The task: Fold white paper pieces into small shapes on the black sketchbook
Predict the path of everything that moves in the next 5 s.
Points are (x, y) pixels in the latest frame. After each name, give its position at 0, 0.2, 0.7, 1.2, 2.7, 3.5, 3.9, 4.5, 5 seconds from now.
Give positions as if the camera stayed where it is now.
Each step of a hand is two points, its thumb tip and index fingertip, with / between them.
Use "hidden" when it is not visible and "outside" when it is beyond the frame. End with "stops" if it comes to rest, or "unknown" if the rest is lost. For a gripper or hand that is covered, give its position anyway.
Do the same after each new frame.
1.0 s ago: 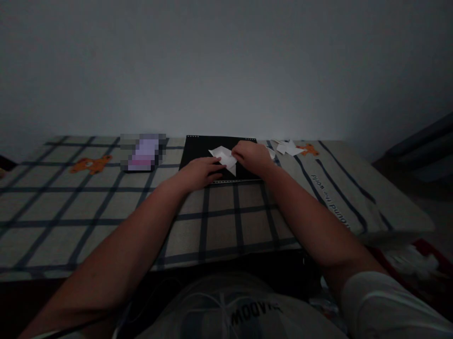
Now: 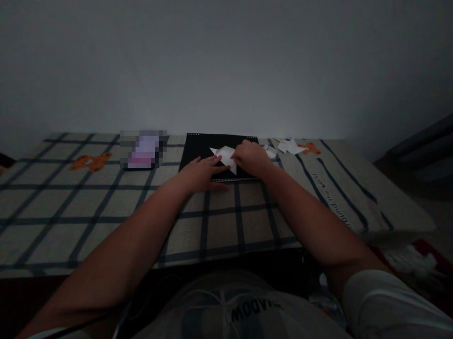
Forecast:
right hand: (235, 158)/(233, 159) (234, 159)/(234, 161) (234, 160)/(231, 161) (234, 160)/(234, 161) (233, 166)/(232, 168) (233, 166)/(234, 167) (232, 170)/(234, 170) (225, 167)/(227, 166) (224, 168)/(224, 167)

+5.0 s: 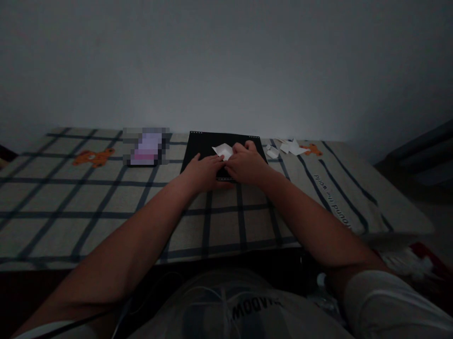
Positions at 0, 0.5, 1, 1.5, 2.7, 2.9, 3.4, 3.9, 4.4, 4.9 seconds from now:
left hand: (233, 186)/(229, 163) (233, 187)/(229, 162) (232, 182)/(228, 164) (225, 164)/(225, 164) (226, 167)/(223, 153) (224, 163)/(223, 155) (224, 165)/(221, 155) (227, 169)/(221, 155) (226, 169)/(221, 155) (227, 174)/(221, 154)
right hand: (226, 167)/(226, 166) (228, 164)/(232, 165) (235, 150)/(234, 153) (231, 158)/(224, 150) (226, 165)/(218, 156) (229, 161)/(221, 157) (227, 163)/(219, 160) (229, 166)/(220, 160) (230, 166)/(220, 160) (230, 171)/(221, 159)

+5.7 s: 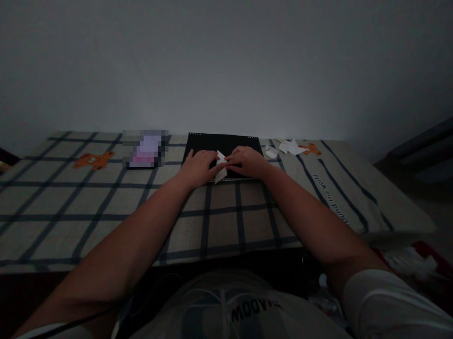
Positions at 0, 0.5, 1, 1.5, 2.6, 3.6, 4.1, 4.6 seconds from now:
left hand: (225, 165)/(221, 160) (226, 176)/(224, 158) (227, 177)/(224, 158) (227, 177)/(223, 158) (223, 166)/(219, 153) (227, 171)/(225, 154) stops
right hand: (228, 167)/(224, 166) (228, 162)/(225, 164) (228, 159)/(219, 150) (229, 161)/(219, 155) (226, 165)/(222, 161) stops

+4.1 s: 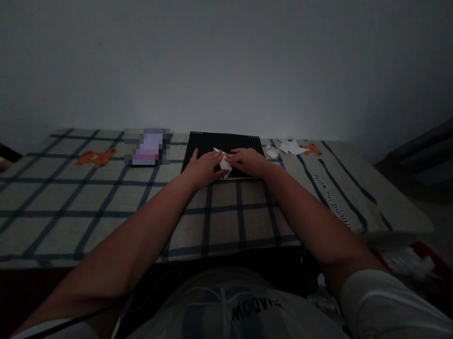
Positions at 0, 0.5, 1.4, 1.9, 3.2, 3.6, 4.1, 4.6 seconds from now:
white folded origami paper: (224, 162) (224, 162) (223, 162) (224, 161) (225, 159) (224, 148) (222, 153) (222, 159)

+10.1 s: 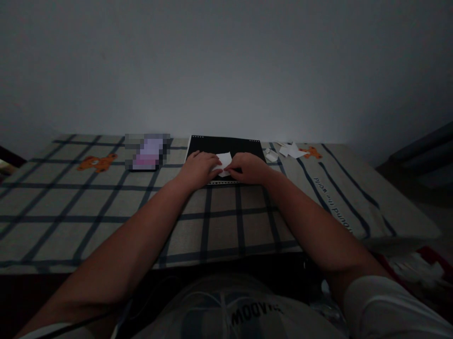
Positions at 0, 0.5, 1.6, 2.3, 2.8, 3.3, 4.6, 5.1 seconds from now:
right hand: (229, 171)/(226, 172) (232, 168)/(225, 162) (230, 177)/(225, 171) (229, 171)/(227, 170) (228, 172)/(227, 172) (230, 172)/(226, 171) (233, 164)/(235, 168) (229, 168)/(228, 170)

